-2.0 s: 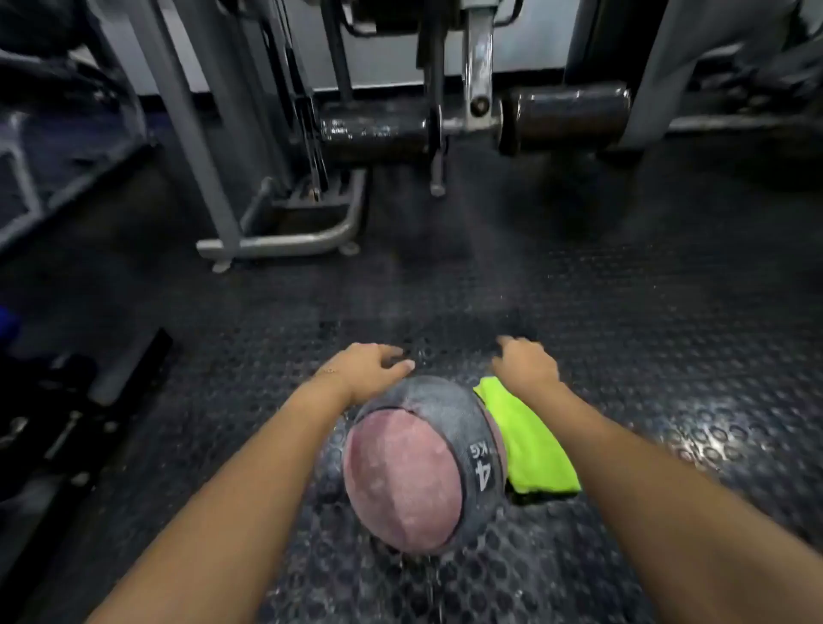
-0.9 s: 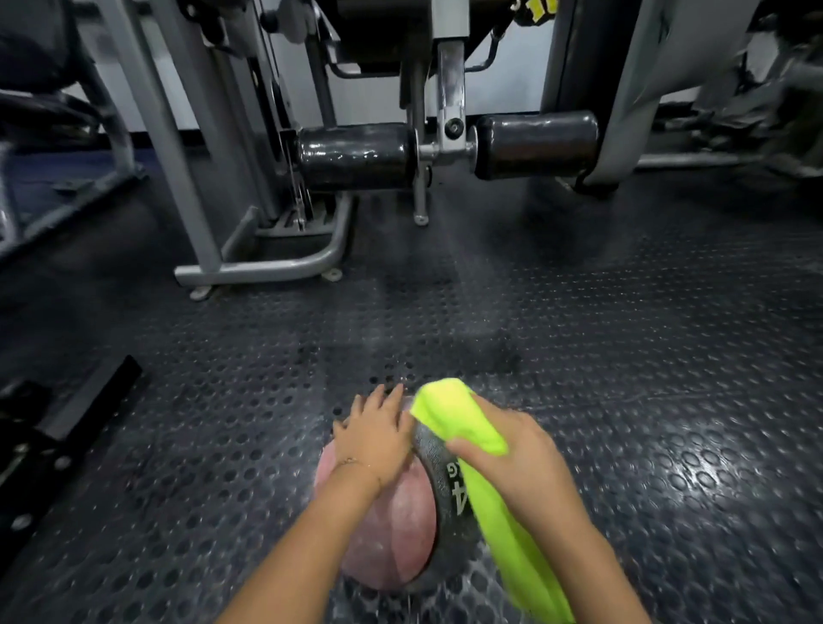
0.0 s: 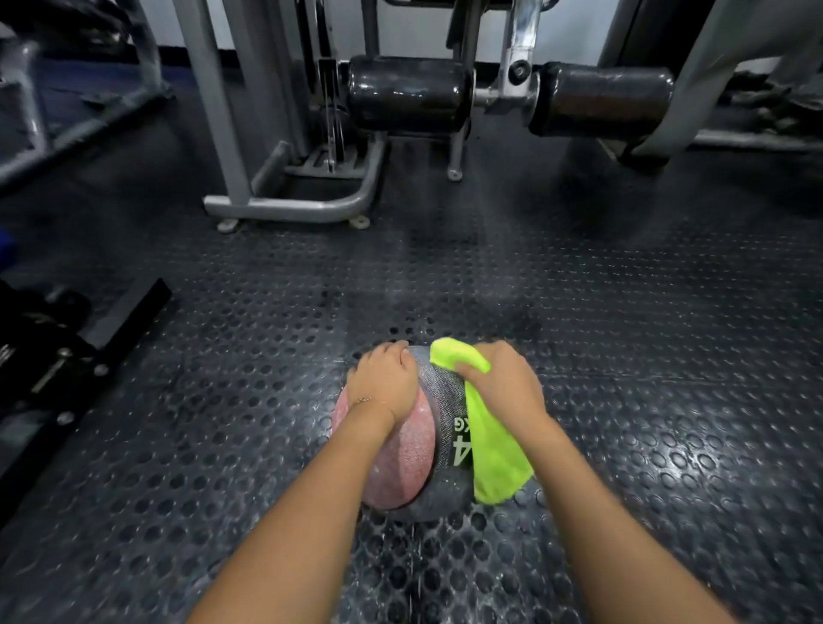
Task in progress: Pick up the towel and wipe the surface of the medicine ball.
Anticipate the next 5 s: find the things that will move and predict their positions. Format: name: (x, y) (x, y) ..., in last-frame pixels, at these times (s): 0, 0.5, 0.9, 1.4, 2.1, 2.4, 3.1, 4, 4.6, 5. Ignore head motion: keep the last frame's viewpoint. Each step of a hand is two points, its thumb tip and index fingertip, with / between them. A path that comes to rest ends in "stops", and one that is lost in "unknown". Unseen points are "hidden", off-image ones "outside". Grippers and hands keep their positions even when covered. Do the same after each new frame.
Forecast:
pink and gray medicine ball: (417, 434) (418, 433) (422, 436) (416, 432) (398, 431) (399, 429) (413, 437) (421, 433) (419, 434) (441, 430)
neon yellow-green towel: (486, 425) (489, 451) (486, 443) (472, 445) (436, 434) (439, 426) (473, 428) (480, 430) (481, 424) (487, 424)
left hand: (402, 348)/(404, 339) (412, 343)/(422, 337) (418, 342)/(432, 340) (402, 373)/(390, 351) (357, 368)/(357, 349) (358, 369)/(361, 349) (401, 368)/(405, 350) (409, 361)/(416, 344) (409, 358)/(418, 341) (424, 353)/(435, 339)
right hand: (453, 360)/(465, 349) (466, 385)/(477, 378) (459, 378)/(470, 370) (461, 393)/(477, 363) (437, 434)/(415, 396) (430, 376)/(422, 366) (456, 365)/(470, 367) (461, 366)/(477, 369) (462, 352)/(480, 365) (462, 358)/(480, 368)

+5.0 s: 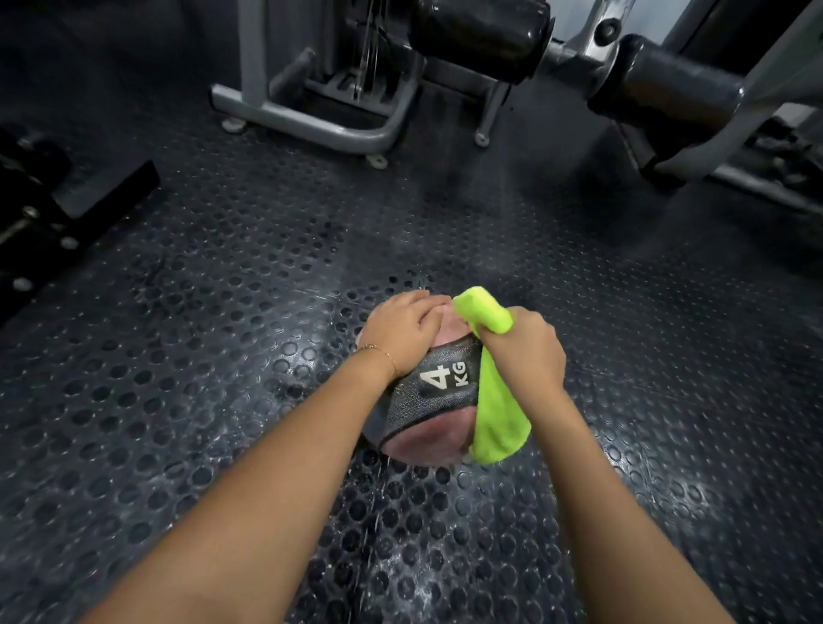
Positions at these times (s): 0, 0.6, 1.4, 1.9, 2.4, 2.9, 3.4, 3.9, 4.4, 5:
pink and gray medicine ball: (440, 382) (447, 379) (443, 390) (429, 387) (419, 377) (417, 377) (419, 376) (418, 376) (417, 385) (424, 381)
neon yellow-green towel: (494, 383) (507, 381) (516, 385) (489, 379) (475, 372) (456, 391) (477, 368) (481, 368) (498, 383) (496, 383)
left hand: (435, 304)/(447, 293) (445, 298)/(456, 291) (449, 312)/(457, 303) (427, 305)/(429, 298) (406, 300)/(420, 289) (402, 296)/(418, 283) (414, 299)/(425, 285) (408, 294)/(417, 284) (414, 296)/(424, 288) (435, 314)/(443, 294)
right hand: (476, 316)/(489, 331) (494, 318)/(505, 332) (485, 324)/(501, 328) (462, 321)/(470, 328) (452, 317)/(460, 321) (439, 367)/(435, 356) (459, 324)/(453, 313) (453, 308)/(462, 311) (462, 331)/(474, 325) (473, 321)/(478, 321)

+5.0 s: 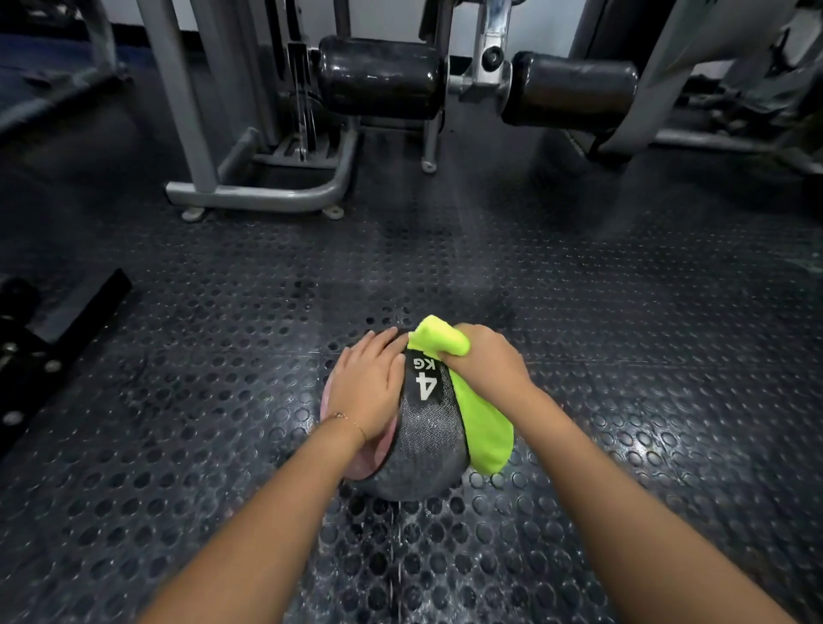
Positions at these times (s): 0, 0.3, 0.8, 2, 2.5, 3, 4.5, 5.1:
pink and gray medicine ball: (405, 417) (400, 407) (402, 399) (404, 408) (404, 410) (400, 411) stops
neon yellow-green towel: (473, 401) (476, 413) (467, 396) (468, 400) (460, 415) (470, 413) (462, 441) (457, 440)
left hand: (398, 350)/(405, 328) (390, 334)/(402, 317) (384, 322)/(398, 312) (393, 322)/(388, 317) (390, 332)/(394, 317) (385, 335)/(391, 317) (389, 326)/(394, 319) (390, 324)/(398, 317)
right hand: (436, 348)/(443, 346) (439, 366)/(442, 350) (437, 347)/(442, 347) (443, 345)/(449, 350) (436, 358)/(446, 367) (449, 364)/(456, 368) (435, 385)/(444, 383) (432, 383)/(444, 392)

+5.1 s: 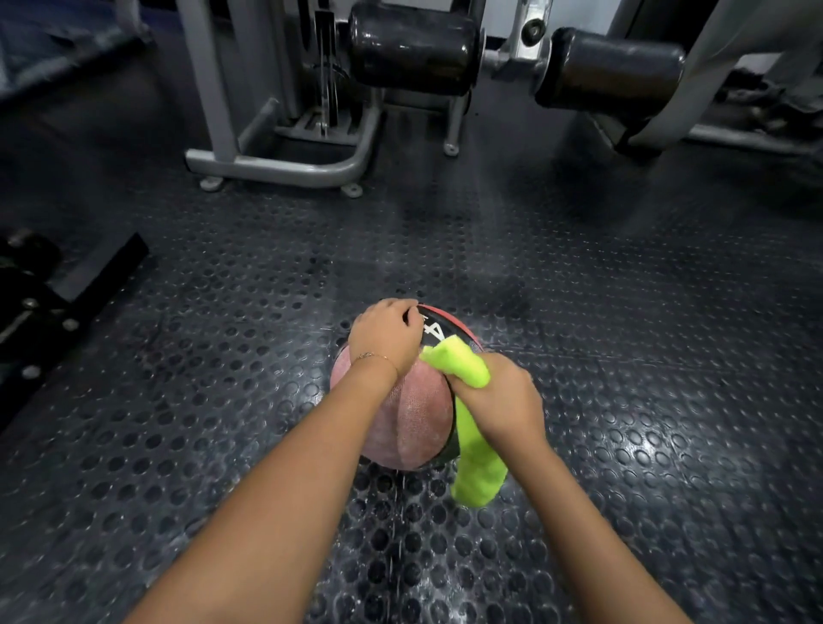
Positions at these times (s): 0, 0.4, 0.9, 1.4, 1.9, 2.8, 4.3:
neon yellow-green towel: (469, 425) (465, 415) (478, 413) (489, 406) (496, 405) (479, 396) (476, 381)
left hand: (408, 304)/(415, 298) (409, 305)/(414, 297) (407, 308)/(414, 300) (415, 311)/(421, 298) (420, 311)/(432, 299) (428, 317)/(440, 306) (423, 314)/(430, 292)
right hand: (448, 367)/(460, 376) (448, 357)/(456, 364) (465, 359)/(473, 367) (477, 355)/(491, 370) (483, 354)/(498, 369) (461, 338)/(469, 355) (451, 334)/(458, 339)

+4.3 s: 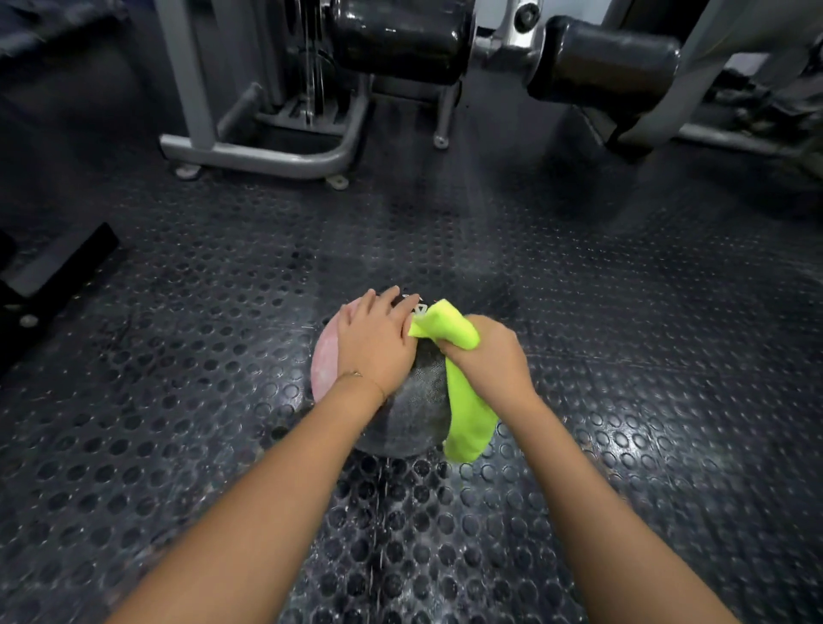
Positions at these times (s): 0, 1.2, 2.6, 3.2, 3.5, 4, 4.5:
neon yellow-green towel: (462, 386) (457, 399) (460, 387) (461, 405) (449, 424) (469, 397) (449, 432)
left hand: (407, 315)/(415, 291) (402, 288)/(416, 280) (413, 306)/(425, 288) (412, 308)/(408, 284) (410, 311)/(418, 285) (407, 307)/(410, 289) (405, 315)/(398, 296)
right hand: (437, 337)/(444, 342) (444, 351)/(453, 358) (451, 331)/(457, 344) (452, 352)/(460, 362) (441, 368)/(451, 378) (463, 346)/(469, 359) (444, 376)/(451, 384)

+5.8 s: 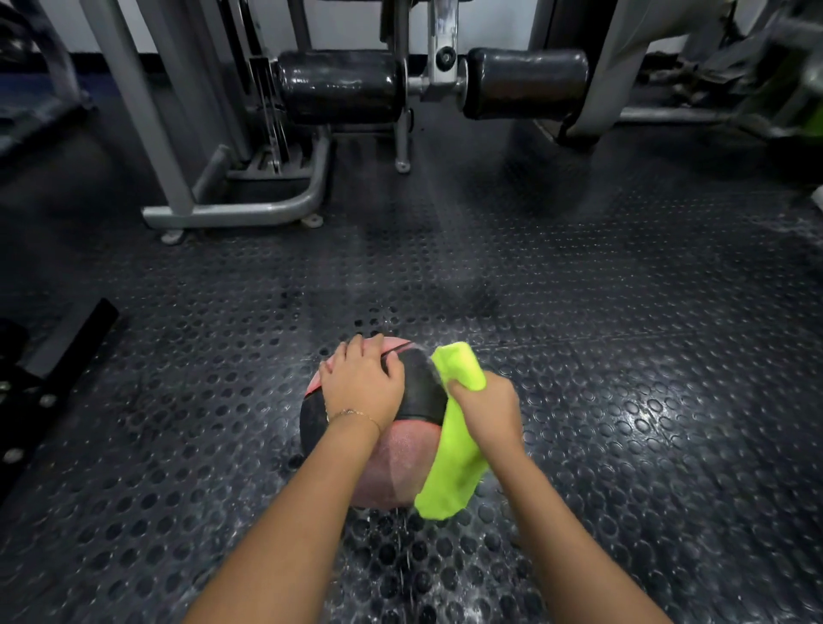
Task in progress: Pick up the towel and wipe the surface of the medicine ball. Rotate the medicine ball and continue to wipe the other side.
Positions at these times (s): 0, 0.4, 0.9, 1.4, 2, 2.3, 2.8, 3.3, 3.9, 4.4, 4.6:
pink and gray medicine ball: (383, 422) (386, 433) (384, 438) (381, 437) (384, 439) (386, 443) (386, 437) (383, 441) (388, 445) (389, 436) (390, 437)
neon yellow-green towel: (454, 434) (465, 444) (457, 461) (453, 438) (462, 432) (466, 437) (457, 443) (457, 450) (452, 453) (454, 438) (454, 445)
left hand: (389, 355)/(379, 336) (398, 374)/(393, 350) (400, 378)/(395, 341) (388, 365)/(395, 352) (387, 369)/(394, 346) (397, 376)/(405, 353) (387, 374)/(358, 350) (376, 371)/(371, 344) (389, 372)/(388, 345) (376, 368)/(356, 347) (379, 367)/(364, 346)
right hand: (447, 379)/(457, 393) (460, 390)/(467, 402) (447, 401)/(457, 414) (439, 385)/(452, 396) (439, 376)/(451, 390) (446, 378)/(461, 397) (441, 384)/(455, 401) (427, 393)/(449, 410) (426, 390)/(447, 411) (434, 378)/(448, 393) (430, 384)/(450, 399)

